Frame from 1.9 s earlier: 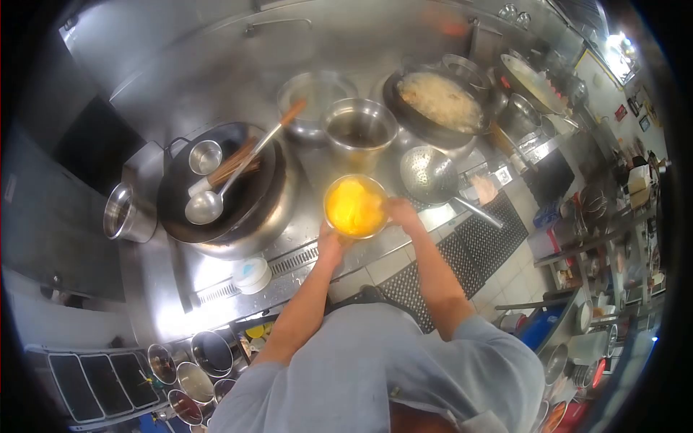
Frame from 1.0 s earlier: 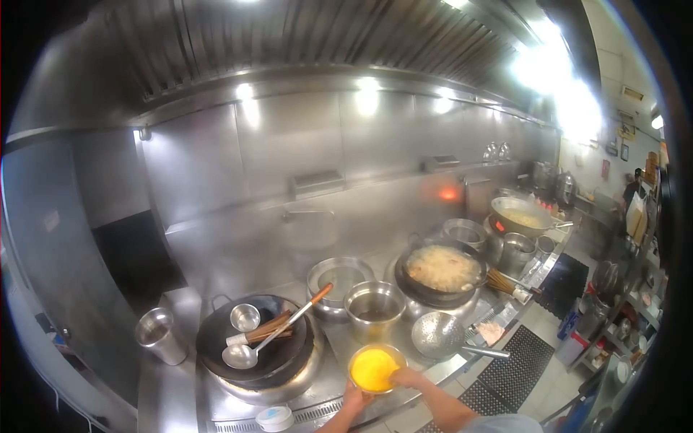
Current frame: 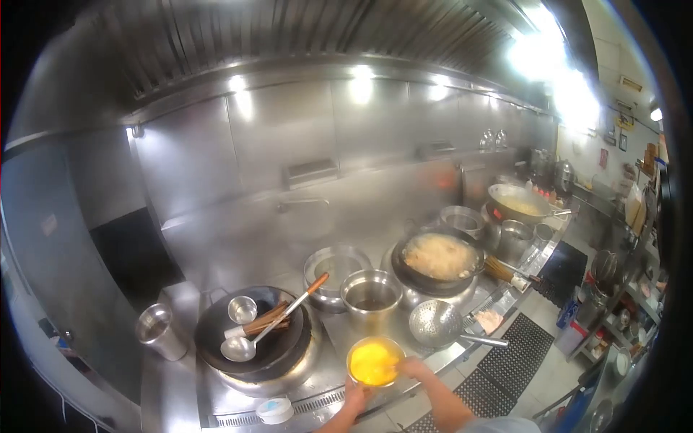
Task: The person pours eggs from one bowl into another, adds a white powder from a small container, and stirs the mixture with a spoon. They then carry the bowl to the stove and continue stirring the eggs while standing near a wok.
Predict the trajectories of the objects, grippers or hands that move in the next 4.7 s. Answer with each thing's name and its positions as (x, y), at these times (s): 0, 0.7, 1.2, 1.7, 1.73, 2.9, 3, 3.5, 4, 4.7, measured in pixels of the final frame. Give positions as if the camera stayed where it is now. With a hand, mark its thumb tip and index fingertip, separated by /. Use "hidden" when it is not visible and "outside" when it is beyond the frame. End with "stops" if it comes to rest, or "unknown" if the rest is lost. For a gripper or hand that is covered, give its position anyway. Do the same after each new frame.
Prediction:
metal spoon: (389, 367) (389, 370) (392, 361) (386, 366) (392, 360) (395, 362) (391, 366) (387, 370) (387, 330) (429, 422)
left hand: (362, 379)/(351, 371) (363, 380)/(352, 371) (355, 377)/(343, 373) (360, 374)/(353, 366) (359, 375)/(352, 367) (363, 376)/(354, 369) (366, 375)/(358, 368) (361, 377)/(355, 369) (360, 382)/(352, 379) (369, 390)/(367, 392)
right hand: (395, 367)/(398, 369) (394, 375)/(394, 372) (396, 367)/(395, 367) (391, 372)/(391, 373) (392, 371)/(392, 373) (399, 366)/(400, 365) (396, 369)/(394, 370) (390, 374)/(389, 374) (407, 335)/(406, 335) (402, 371)/(405, 368)

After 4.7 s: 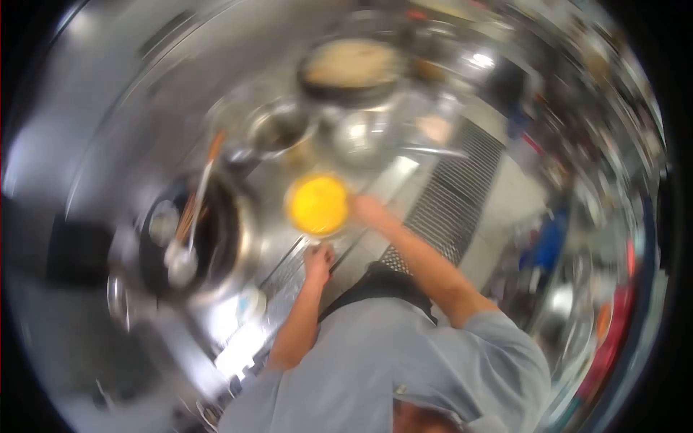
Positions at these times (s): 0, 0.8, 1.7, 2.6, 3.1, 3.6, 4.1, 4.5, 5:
metal spoon: (402, 278) (464, 344) hidden hidden (304, 207) (306, 213) (342, 205) (310, 155) (387, 266)
deep steel pot of egg yolks: (514, 424) (514, 424) (506, 403) (264, 212) (263, 208) (261, 211) (254, 204) (260, 209) (375, 262)
left hand: (323, 244)/(322, 246) (509, 418)/(507, 412) (499, 388)/(501, 383) (238, 196)/(235, 193) (238, 191)/(237, 186) (239, 192)/(237, 189) (227, 197)/(224, 198) (235, 214)/(230, 216) (303, 254)/(306, 238)
right hand: (349, 211)/(351, 205) (459, 357)/(457, 352) (453, 371)/(452, 370) (375, 231)/(375, 229) (315, 219)/(321, 216) (318, 226)/(324, 224) (351, 221)/(353, 221) (323, 191)/(322, 188) (390, 282)/(385, 280)

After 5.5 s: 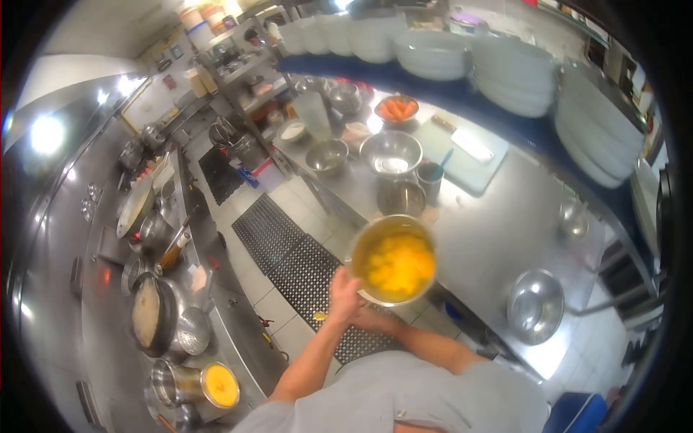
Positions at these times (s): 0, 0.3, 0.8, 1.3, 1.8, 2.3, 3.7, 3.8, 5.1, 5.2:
metal spoon: (327, 317) (362, 293) (337, 300) (202, 368) (219, 374) (222, 375) (219, 377) (214, 373) (223, 374) (211, 370)
deep steel pot of egg yolks: (393, 261) (473, 236) (470, 244) hidden hidden hidden hidden hidden hidden hidden
left hand: (361, 281)/(359, 271) (450, 244)/(446, 243) (376, 274)/(376, 275) (234, 396)/(236, 394) (228, 396)/(232, 398) (231, 396)/(234, 398) (239, 395)/(241, 398) (237, 395)/(238, 397) (226, 401)/(228, 404) (224, 398)/(226, 403)
right hand: (350, 321)/(349, 319) (384, 306)/(381, 306) (355, 308)/(355, 307) (206, 360)/(210, 355) (216, 371)/(221, 370) (218, 373)/(221, 372) (217, 372)/(221, 371) (218, 375)/(222, 374) (221, 371)/(225, 368) (214, 371)/(219, 371)

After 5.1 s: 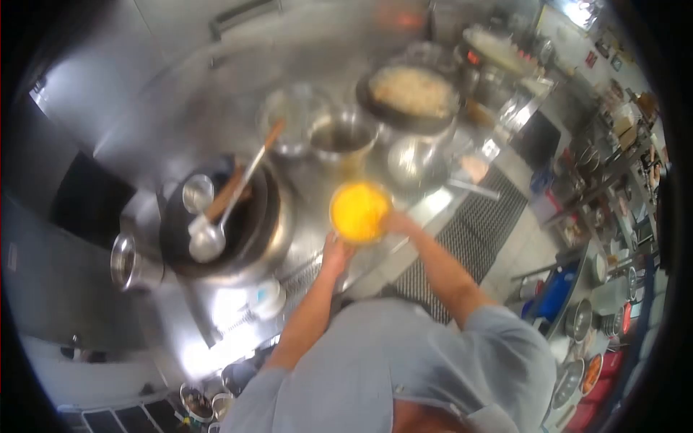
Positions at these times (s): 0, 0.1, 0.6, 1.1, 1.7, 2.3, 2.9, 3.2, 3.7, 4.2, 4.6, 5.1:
metal spoon: (376, 220) (382, 208) (378, 217) (377, 217) (385, 214) (381, 216) (376, 214) (379, 217) (386, 212) (386, 213) (387, 212) (379, 221)
left hand: (343, 233)/(334, 228) (347, 231)/(335, 224) (348, 226)/(335, 217) (353, 234)/(337, 224) (350, 231)/(336, 224) (348, 231)/(333, 226) (352, 232)/(336, 225) (351, 233)/(334, 227) (353, 233)/(337, 229) (355, 232)/(338, 228) (354, 236)/(349, 237) (350, 236)/(349, 239)

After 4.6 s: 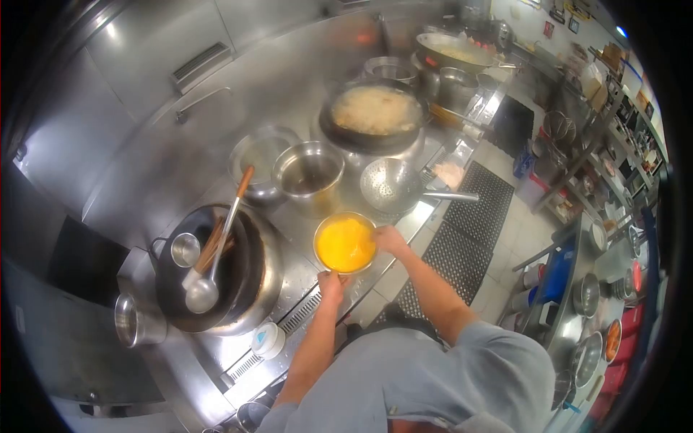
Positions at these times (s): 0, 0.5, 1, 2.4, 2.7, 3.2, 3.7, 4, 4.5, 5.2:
metal spoon: (367, 238) (362, 247) (365, 242) (359, 248) (360, 250) (344, 205) (357, 246) (355, 232) (333, 150) (354, 236)
left hand: (339, 268)/(335, 269) (336, 269)/(336, 271) (335, 264)/(335, 266) (331, 267)/(333, 269) (336, 268)/(337, 266) (328, 271)/(330, 272) (339, 265)/(337, 264) (338, 271)/(341, 272) (327, 294)/(329, 294) (339, 227)/(324, 219)
right hand: (369, 240)/(371, 239) (365, 255)/(363, 253) (369, 239)/(373, 238) (360, 250)/(361, 248) (364, 248)/(365, 249) (366, 206)/(366, 204) (362, 246)/(362, 247) (360, 234)/(362, 232) (373, 160)/(374, 156) (375, 245)/(372, 245)

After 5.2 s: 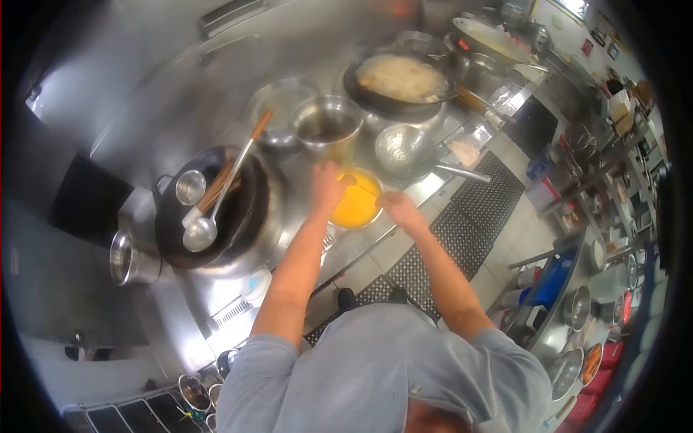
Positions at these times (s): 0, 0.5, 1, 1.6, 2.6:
left hand: (349, 179)/(336, 168) (350, 175)/(334, 166) (322, 199)/(321, 196) (328, 216)/(328, 218) (337, 217)/(342, 220)
right hand: (382, 201)/(379, 202) (380, 198)/(379, 199) (376, 209)/(378, 210) (361, 215)/(360, 213) (375, 203)/(376, 205)

